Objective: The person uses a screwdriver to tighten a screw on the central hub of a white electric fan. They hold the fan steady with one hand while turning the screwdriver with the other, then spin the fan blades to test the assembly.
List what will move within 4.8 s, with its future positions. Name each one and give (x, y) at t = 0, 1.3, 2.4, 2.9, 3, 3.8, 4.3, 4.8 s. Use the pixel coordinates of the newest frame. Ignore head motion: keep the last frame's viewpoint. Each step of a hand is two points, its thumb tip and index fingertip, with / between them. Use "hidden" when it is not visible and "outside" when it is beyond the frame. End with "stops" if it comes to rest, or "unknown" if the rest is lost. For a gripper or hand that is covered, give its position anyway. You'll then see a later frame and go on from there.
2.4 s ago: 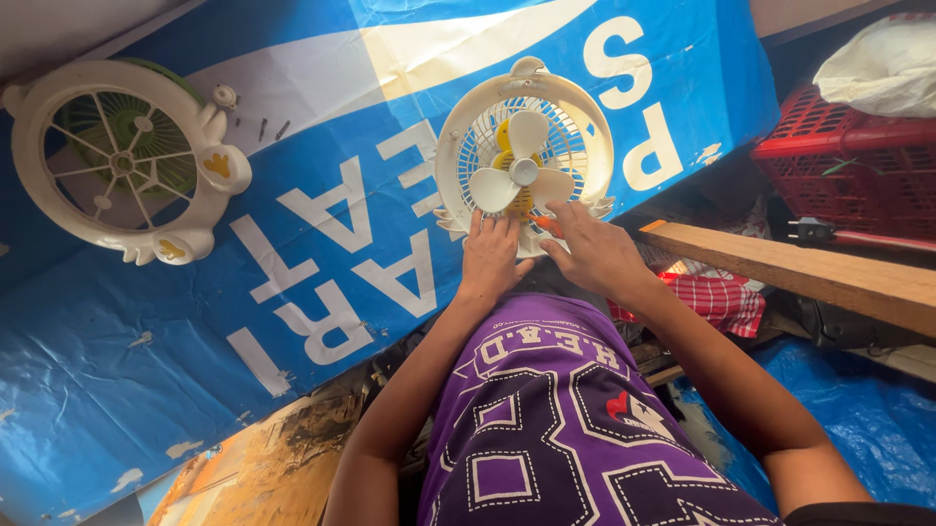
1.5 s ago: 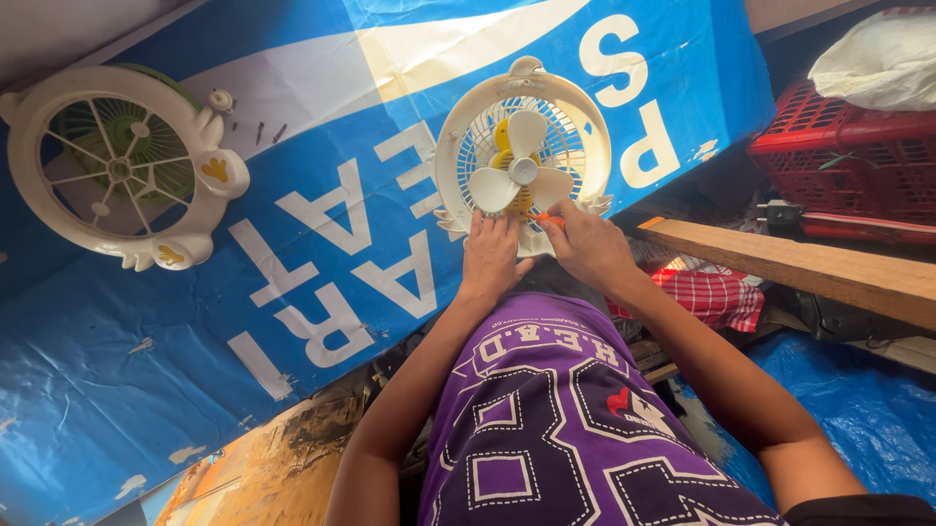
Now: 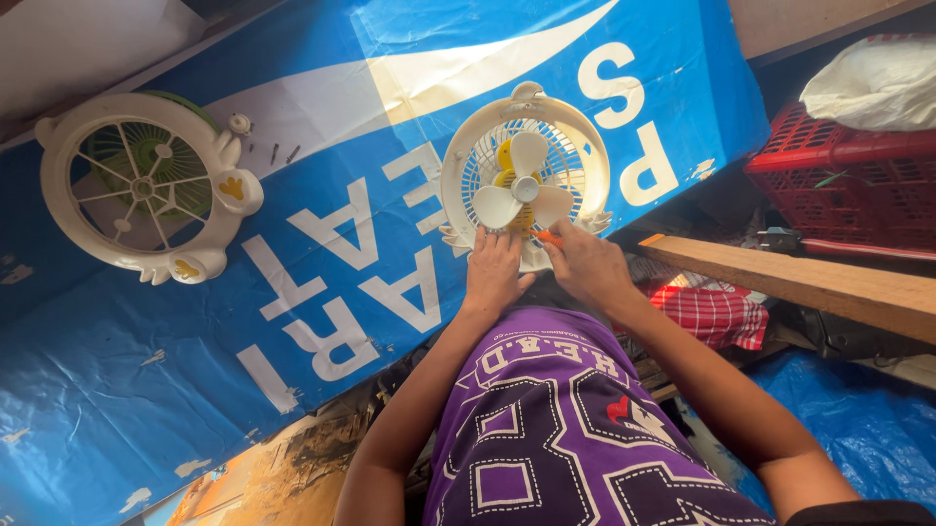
orange-handled screwdriver: (546, 237) (549, 241) (541, 238) (549, 242) (544, 242) (541, 235) (556, 233) (545, 217)
left hand: (533, 278)/(514, 229) (526, 281)/(517, 233) (527, 278)/(517, 235) (528, 277)/(517, 230) (533, 274)/(517, 228) (529, 236)/(495, 225) (532, 233)/(498, 209) (531, 242)/(506, 216)
right hand: (544, 247)/(553, 235) (554, 258)/(560, 234) (543, 255)/(549, 240) (547, 258)/(554, 236) (545, 258)/(550, 236) (543, 250)/(543, 229) (554, 250)/(552, 225) (548, 227)/(557, 219)

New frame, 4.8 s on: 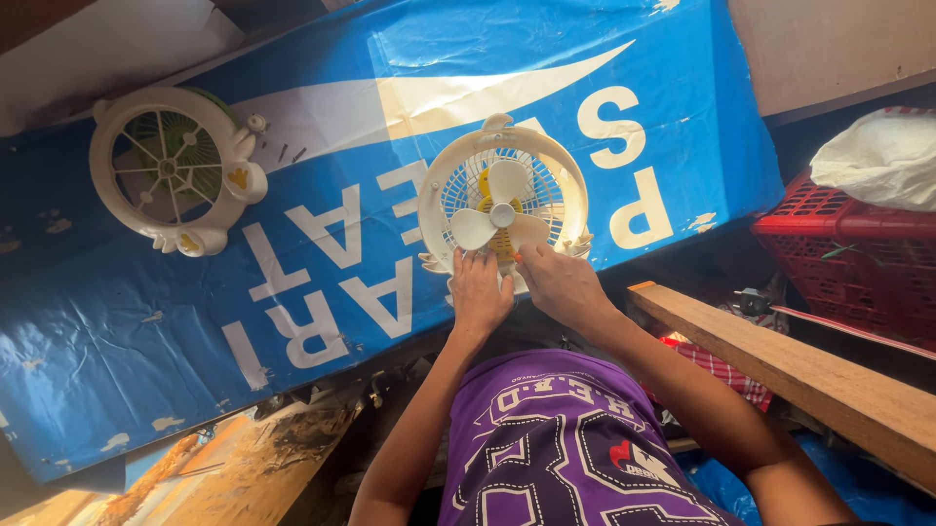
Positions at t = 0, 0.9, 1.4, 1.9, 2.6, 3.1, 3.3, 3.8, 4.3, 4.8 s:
white electric fan body with three blades: (503, 210) (500, 210) (509, 205) (519, 211) (525, 212) (530, 212) (528, 209) (528, 203) (528, 210) (530, 211)
orange-handled screwdriver: (519, 257) (513, 259) (516, 255) (528, 264) (539, 263) (541, 262) (539, 261) (533, 253) (539, 252) (543, 250)
left hand: (511, 278)/(490, 249) (501, 272)/(495, 262) (523, 257)/(491, 224) (528, 250)/(496, 221) (511, 270)/(507, 219) (502, 262)/(501, 222) (508, 266)/(504, 226) (510, 266)/(508, 233) stops
right hand: (521, 267)/(531, 261) (518, 273)/(526, 260) (525, 270)/(527, 256) (527, 282)/(528, 257) (534, 271)/(547, 264) (539, 275)/(551, 267) (536, 270)/(550, 264) (530, 277)/(541, 261) (535, 274)/(539, 247) (544, 275)/(542, 250)

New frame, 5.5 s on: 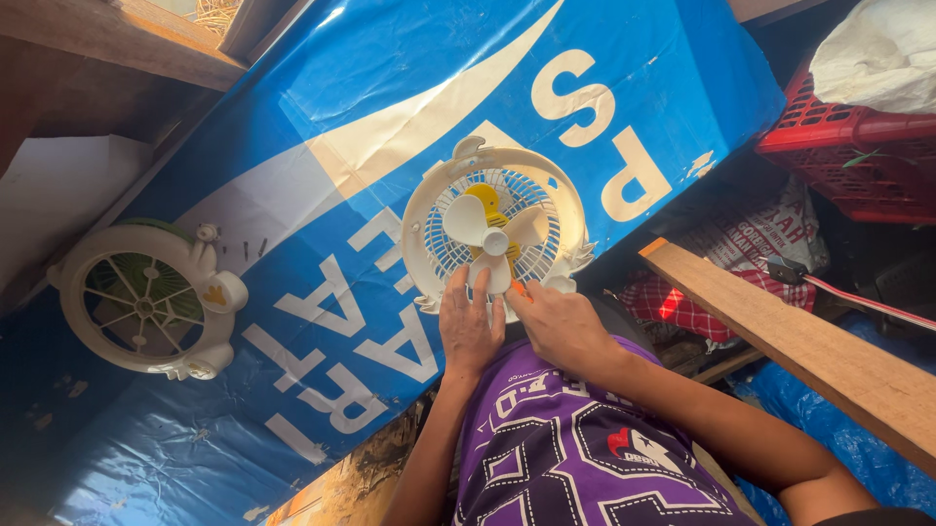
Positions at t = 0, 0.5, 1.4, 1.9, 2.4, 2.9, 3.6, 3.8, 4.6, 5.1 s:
white electric fan body with three blades: (493, 235) (490, 234) (491, 232) (491, 232) (490, 234) (489, 231) (488, 230) (489, 229) (482, 229) (475, 250)
orange-handled screwdriver: (519, 288) (517, 290) (519, 287) (518, 291) (521, 289) (519, 285) (518, 283) (516, 284) (577, 267) (607, 250)
left hand: (499, 302)/(483, 270) (496, 302)/(479, 269) (499, 297)/(480, 267) (500, 295)/(480, 264) (499, 296)/(479, 265) (500, 295)/(479, 266) (502, 293)/(480, 262) (501, 292)/(479, 262) (501, 277)/(465, 237) (482, 305)/(470, 259)
right hand: (531, 319)/(517, 289) (526, 315)/(521, 285) (524, 302)/(532, 287) (530, 310)/(522, 289) (521, 303)/(530, 278) (516, 299)/(533, 289) (521, 297)/(536, 285) (525, 303)/(521, 278) (604, 288)/(597, 263) (599, 268)/(585, 261)

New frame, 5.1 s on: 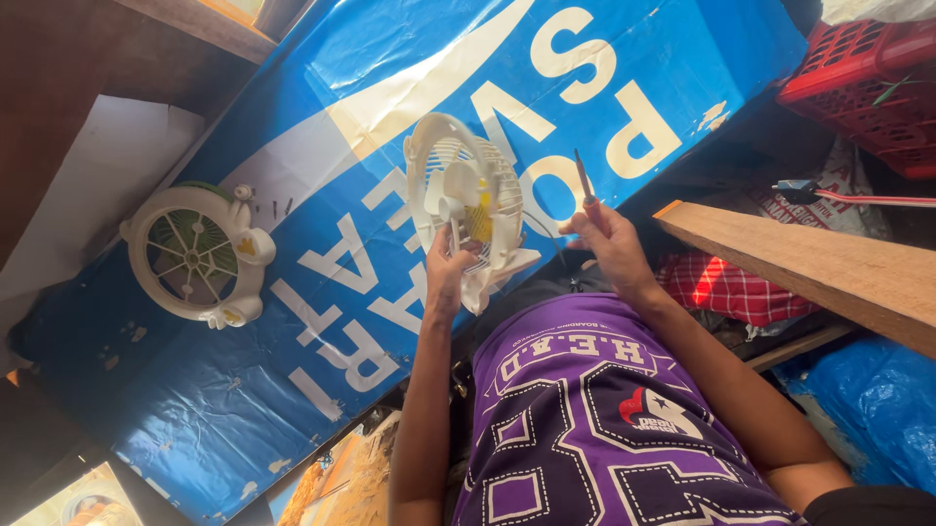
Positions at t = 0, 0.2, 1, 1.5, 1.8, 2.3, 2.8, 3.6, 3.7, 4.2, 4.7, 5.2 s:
white electric fan body with three blades: (465, 206) (460, 223) (429, 199) (439, 195) (442, 194) (436, 200) (432, 198) (434, 191) (434, 189) (439, 189) (437, 182) (441, 180)
orange-handled screwdriver: (589, 200) (546, 203) (586, 190) (495, 245) (482, 245) (463, 248) (457, 248) (456, 248) (452, 248) (461, 237) (458, 227) (461, 223)
left hand: (469, 259)/(462, 217) (450, 268)/(455, 236) (445, 243)/(417, 212) (453, 241)/(425, 210) (454, 240)/(426, 209) (458, 256)/(427, 216) (466, 263)/(430, 229) (489, 271)/(435, 221) (488, 271)/(435, 220) (483, 275)/(437, 218) (478, 274)/(434, 212) (481, 270)/(437, 210)
right hand: (579, 215)/(570, 214) (536, 224)/(519, 218) (569, 211)/(567, 213) (503, 261)/(500, 239) (482, 257)/(479, 241) (473, 265)/(463, 246) (462, 262)/(462, 241) (462, 267)/(458, 244) (459, 269)/(451, 245) (459, 246)/(462, 225) (453, 238)/(463, 224) (460, 232)/(472, 223)

